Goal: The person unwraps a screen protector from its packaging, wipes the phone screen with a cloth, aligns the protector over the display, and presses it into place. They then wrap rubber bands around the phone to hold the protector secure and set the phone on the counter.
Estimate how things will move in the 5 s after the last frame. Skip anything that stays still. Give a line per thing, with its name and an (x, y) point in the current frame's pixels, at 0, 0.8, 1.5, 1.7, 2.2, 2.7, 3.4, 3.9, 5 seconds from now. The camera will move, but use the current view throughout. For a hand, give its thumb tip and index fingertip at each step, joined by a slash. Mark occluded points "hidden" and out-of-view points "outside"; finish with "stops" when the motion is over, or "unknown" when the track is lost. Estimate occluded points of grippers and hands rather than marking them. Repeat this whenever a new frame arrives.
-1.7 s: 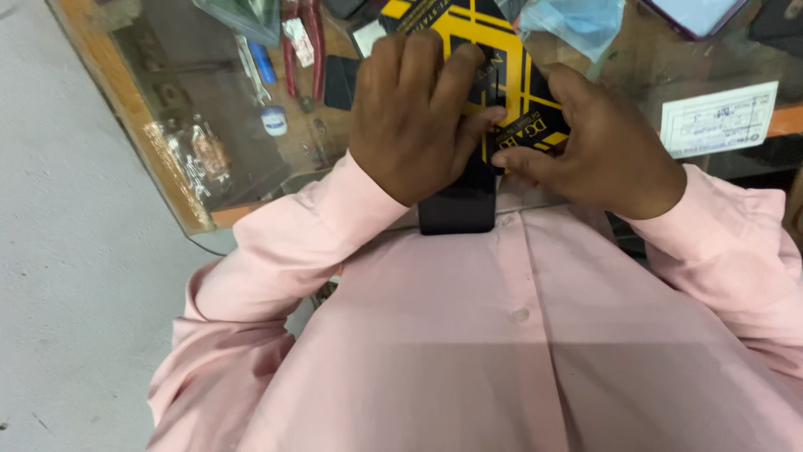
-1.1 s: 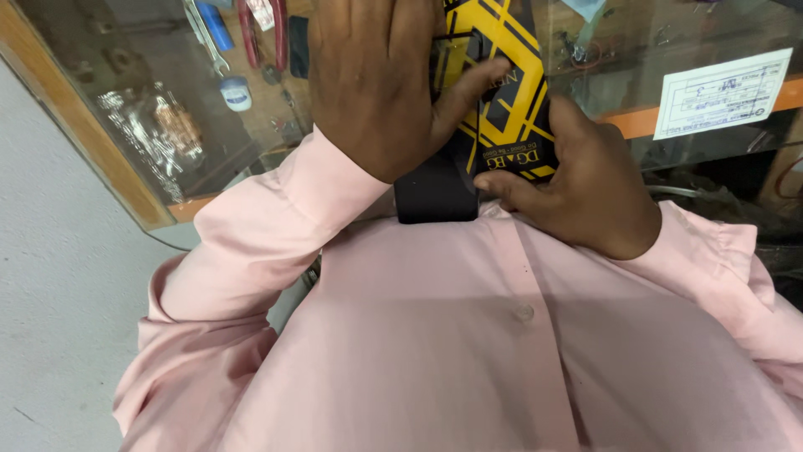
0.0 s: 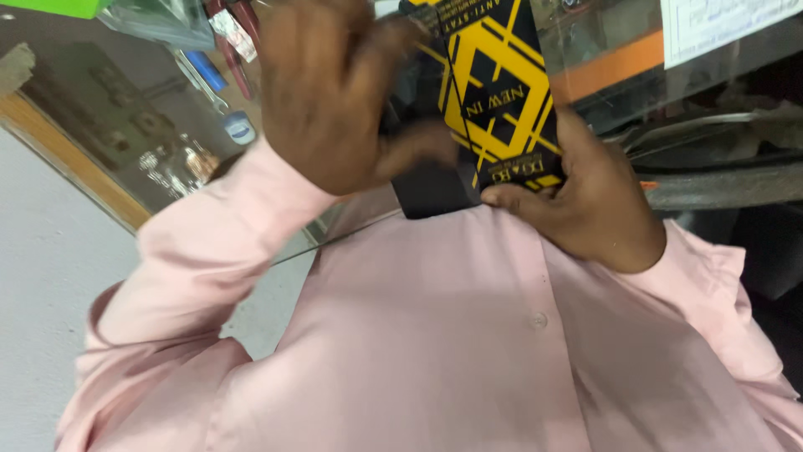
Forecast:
yellow and black printed card: (494, 90) (522, 123) (515, 125) (515, 121) (508, 127) (516, 126) (532, 128) (549, 125) (509, 85)
clear black-edged screen protector: (433, 119) (438, 139) (434, 144) (434, 142) (436, 142) (440, 141) (439, 131) (449, 129) (454, 115)
left hand: (462, 149)/(407, 34) (398, 212)/(408, 76) (416, 206)/(403, 78) (419, 199)/(394, 76) (426, 193)/(395, 73) (434, 191)/(395, 58) (413, 162)/(360, 46) (413, 155)/(364, 25) (428, 147)/(402, 63)
right hand: (489, 195)/(512, 108) (476, 199)/(517, 146) (456, 188)/(501, 127) (455, 185)/(499, 121) (452, 197)/(494, 126) (451, 185)/(499, 120) (462, 186)/(519, 122) (481, 147)/(549, 92) (472, 141)/(534, 41)

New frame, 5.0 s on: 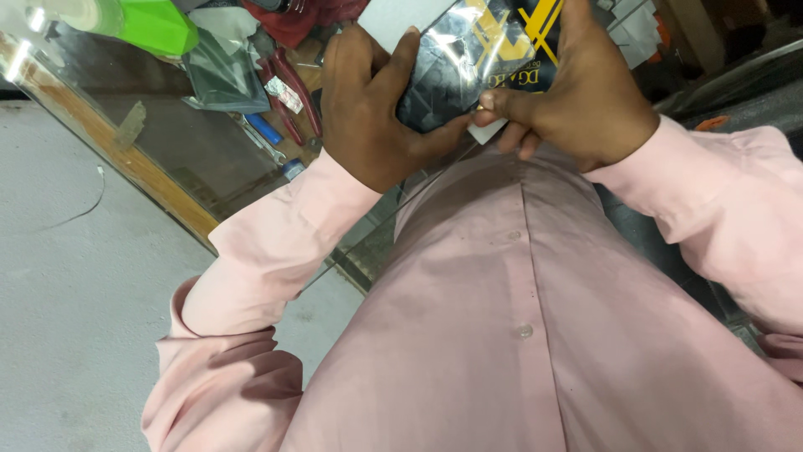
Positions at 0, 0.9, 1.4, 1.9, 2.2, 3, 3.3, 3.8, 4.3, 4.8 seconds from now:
yellow and black printed card: (517, 33) outside (369, 7) (406, 25) (429, 41) (297, 204) (297, 188) (288, 180) stops
black smartphone: (458, 69) (469, 43) (446, 46) (446, 46) (446, 46) (446, 46) (446, 46) (433, 37) outside outside
clear black-edged screen protector: (470, 60) (451, 51) (449, 52) (460, 52) (464, 51) (312, 183) (308, 173) (302, 168) (295, 162) (295, 162)
left hand: (459, 120)/(414, 35) (460, 95)/(350, 19) (341, 36)/(317, 34) (383, 66)/(360, 63) (405, 91)/(386, 101) (288, 234)/(278, 237) (316, 219)/(258, 220) (459, 80)/(496, 21) (595, 66)/outside (403, 161)/(398, 157)
right hand: (498, 99)/outside outside (468, 4)/outside (506, 26)/outside (534, 40)/outside (550, 44)/outside outside outside outside outside

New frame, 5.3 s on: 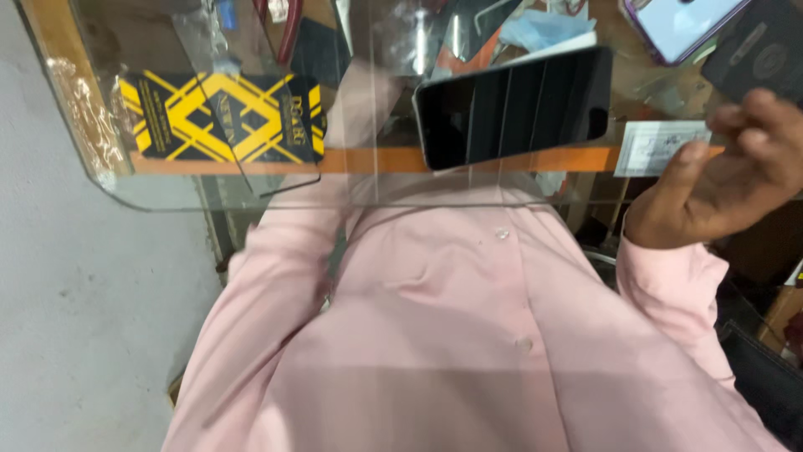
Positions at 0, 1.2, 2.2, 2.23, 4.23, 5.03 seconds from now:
black smartphone: (514, 108) (531, 106) (513, 116) stops
small white cleaning cloth: hidden (426, 215) (372, 250) (375, 248) (583, 73) (651, 107)
green spray bottle: hidden hidden hidden hidden outside (288, 59)
right hand: (686, 148)/(744, 137) (434, 238)/(442, 134) (483, 262)/(462, 190) (485, 217)/(487, 130) (612, 68)/(597, 68) (678, 127)/(652, 111)

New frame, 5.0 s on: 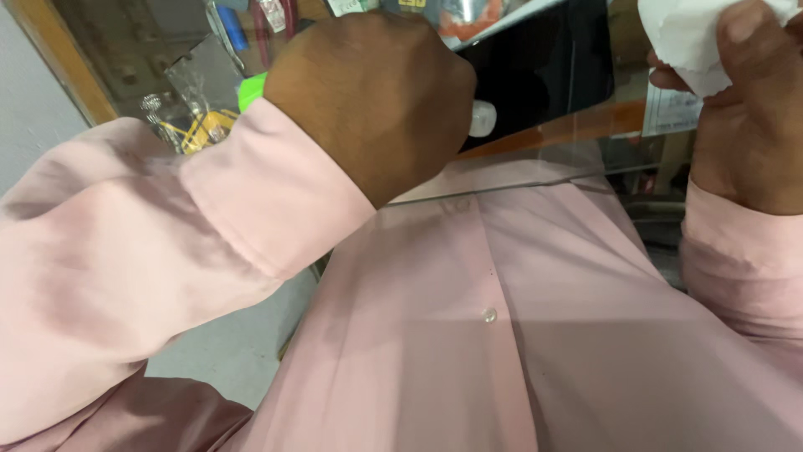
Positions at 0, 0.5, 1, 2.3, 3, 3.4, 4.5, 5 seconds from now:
black smartphone: (533, 75) (533, 75) (533, 75) (533, 75) (533, 75) (533, 75) (533, 75) (480, 92)
small white cleaning cloth: (696, 38) (682, 80) (666, 96) (646, 96) (430, 111) (561, 44) (520, 44) (494, 60)
green spray bottle: (256, 90) (256, 79) (241, 66) (242, 78) hidden hidden hidden hidden
left hand: (424, 96)/(402, 107) (444, 95)/(410, 92) (445, 98)/(418, 86) (458, 89)/(461, 59) (127, 94)/(95, 71) (134, 112)/(94, 86) unknown
right hand: (734, 60)/(702, 41) (710, 78)/(689, 55) (700, 108)/(682, 81) (678, 116)/(660, 89) (443, 192)/(462, 70) (454, 186)/(538, 56) (441, 189)/(498, 59) (424, 192)/(484, 62)

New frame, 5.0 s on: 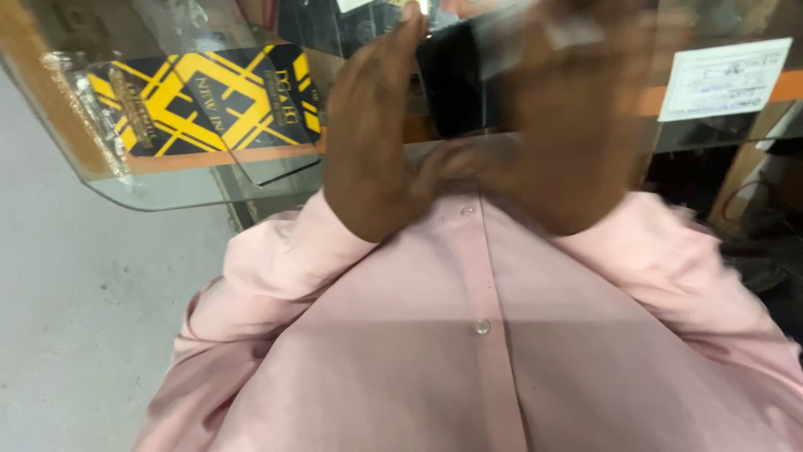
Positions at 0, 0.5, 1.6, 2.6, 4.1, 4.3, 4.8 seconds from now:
black smartphone: (489, 69) (521, 67) (521, 69) (555, 59) (487, 69) (499, 58) (496, 58)
small white cleaning cloth: (527, 28) (635, 10) (605, 15) (448, 101) outside (631, 15) outside
left hand: (463, 146)/(407, 18) (458, 150)/(399, 26) (453, 145)/(408, 34) (431, 150)/(407, 39) (433, 140)/(372, 9) (433, 139)/(379, 10) (423, 141)/(369, 15)
right hand: (440, 167)/(508, 32) (515, 147)/(608, 46) (548, 127)/(631, 24) (491, 196)/(481, 129) (535, 110)/(593, 25) (616, 92)/(640, 57) (745, 128)/outside

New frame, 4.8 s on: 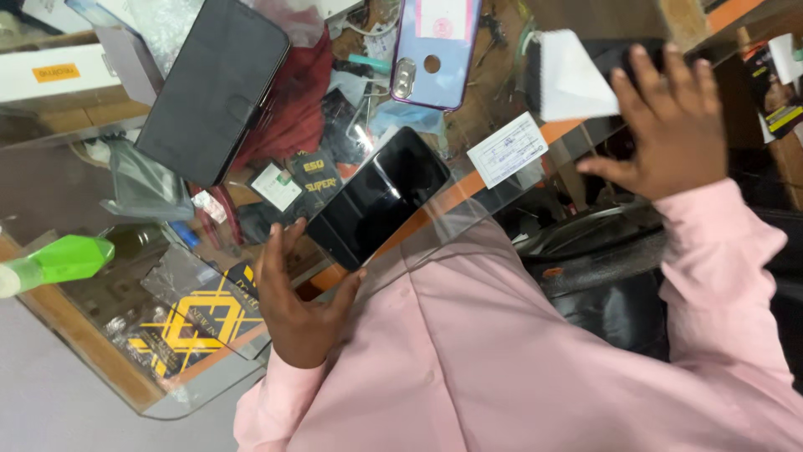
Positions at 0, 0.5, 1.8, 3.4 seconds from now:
black screen protector pack: (609, 63) (618, 129) hidden (472, 179)
left hand: (360, 271)/(276, 226) (416, 285)/(373, 239) (561, 174)/(568, 136) (360, 278)/(330, 256)
right hand: (584, 146)/(611, 76) (647, 158)/(649, 146) unknown

